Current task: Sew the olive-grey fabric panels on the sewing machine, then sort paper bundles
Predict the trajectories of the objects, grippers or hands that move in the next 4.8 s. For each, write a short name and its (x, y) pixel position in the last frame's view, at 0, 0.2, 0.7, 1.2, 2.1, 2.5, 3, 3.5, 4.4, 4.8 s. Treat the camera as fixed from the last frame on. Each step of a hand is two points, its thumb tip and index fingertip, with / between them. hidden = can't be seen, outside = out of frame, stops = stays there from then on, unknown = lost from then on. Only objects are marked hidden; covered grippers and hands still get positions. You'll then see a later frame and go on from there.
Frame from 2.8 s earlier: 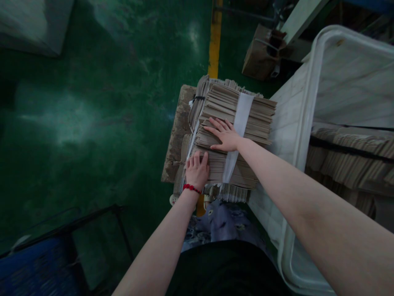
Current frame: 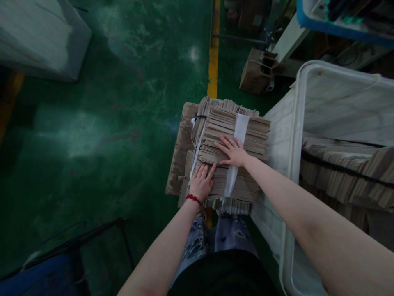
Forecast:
left hand: (211, 180)/(215, 165) (212, 179)/(216, 165) (212, 179)/(216, 166) (213, 177)/(216, 167) (214, 177)/(218, 164) (214, 178)/(218, 165) (214, 178)/(218, 165) (214, 177)/(219, 165) (218, 176)/(221, 163) (218, 175)/(220, 164)

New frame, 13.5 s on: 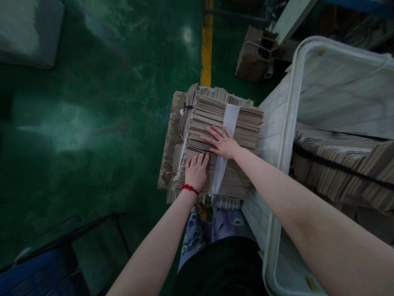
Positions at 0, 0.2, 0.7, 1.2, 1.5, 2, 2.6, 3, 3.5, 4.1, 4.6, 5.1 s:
left hand: (204, 166)/(209, 154) (204, 165)/(209, 154) (204, 165)/(209, 154) (204, 166)/(209, 153) (204, 165)/(209, 152) (205, 165)/(209, 151) (206, 160)/(209, 151) (204, 162)/(209, 151) (204, 163)/(211, 150) (205, 162)/(211, 150) (207, 156)/(211, 149) (206, 159)/(208, 150)

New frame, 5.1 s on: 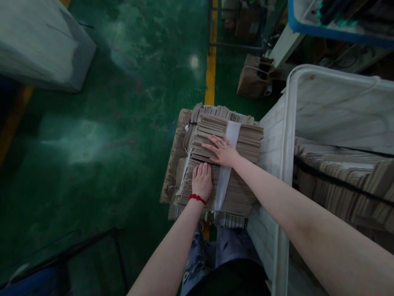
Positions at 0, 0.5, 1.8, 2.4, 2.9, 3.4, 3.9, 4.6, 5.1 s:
left hand: (208, 174)/(211, 165) (205, 176)/(209, 161) (206, 176)/(209, 162) (206, 173)/(209, 163) (206, 173)/(209, 163) (205, 174)/(208, 160) (205, 172)/(208, 160) (203, 170)/(207, 161) (201, 170)/(204, 162)
right hand: (211, 159)/(205, 144) (212, 157)/(204, 144) (211, 159)/(204, 145) (212, 159)/(204, 145) (212, 158)/(203, 145) (212, 158)/(203, 145) (210, 158)/(202, 145) (213, 158)/(205, 156) (207, 161)/(196, 160)

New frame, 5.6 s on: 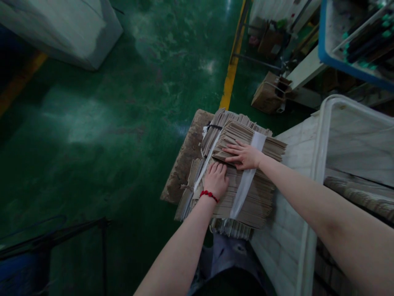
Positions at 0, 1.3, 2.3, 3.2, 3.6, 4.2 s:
left hand: (226, 176)/(227, 166) (227, 172)/(228, 165) (231, 173)/(233, 158) (230, 173)/(232, 159) stops

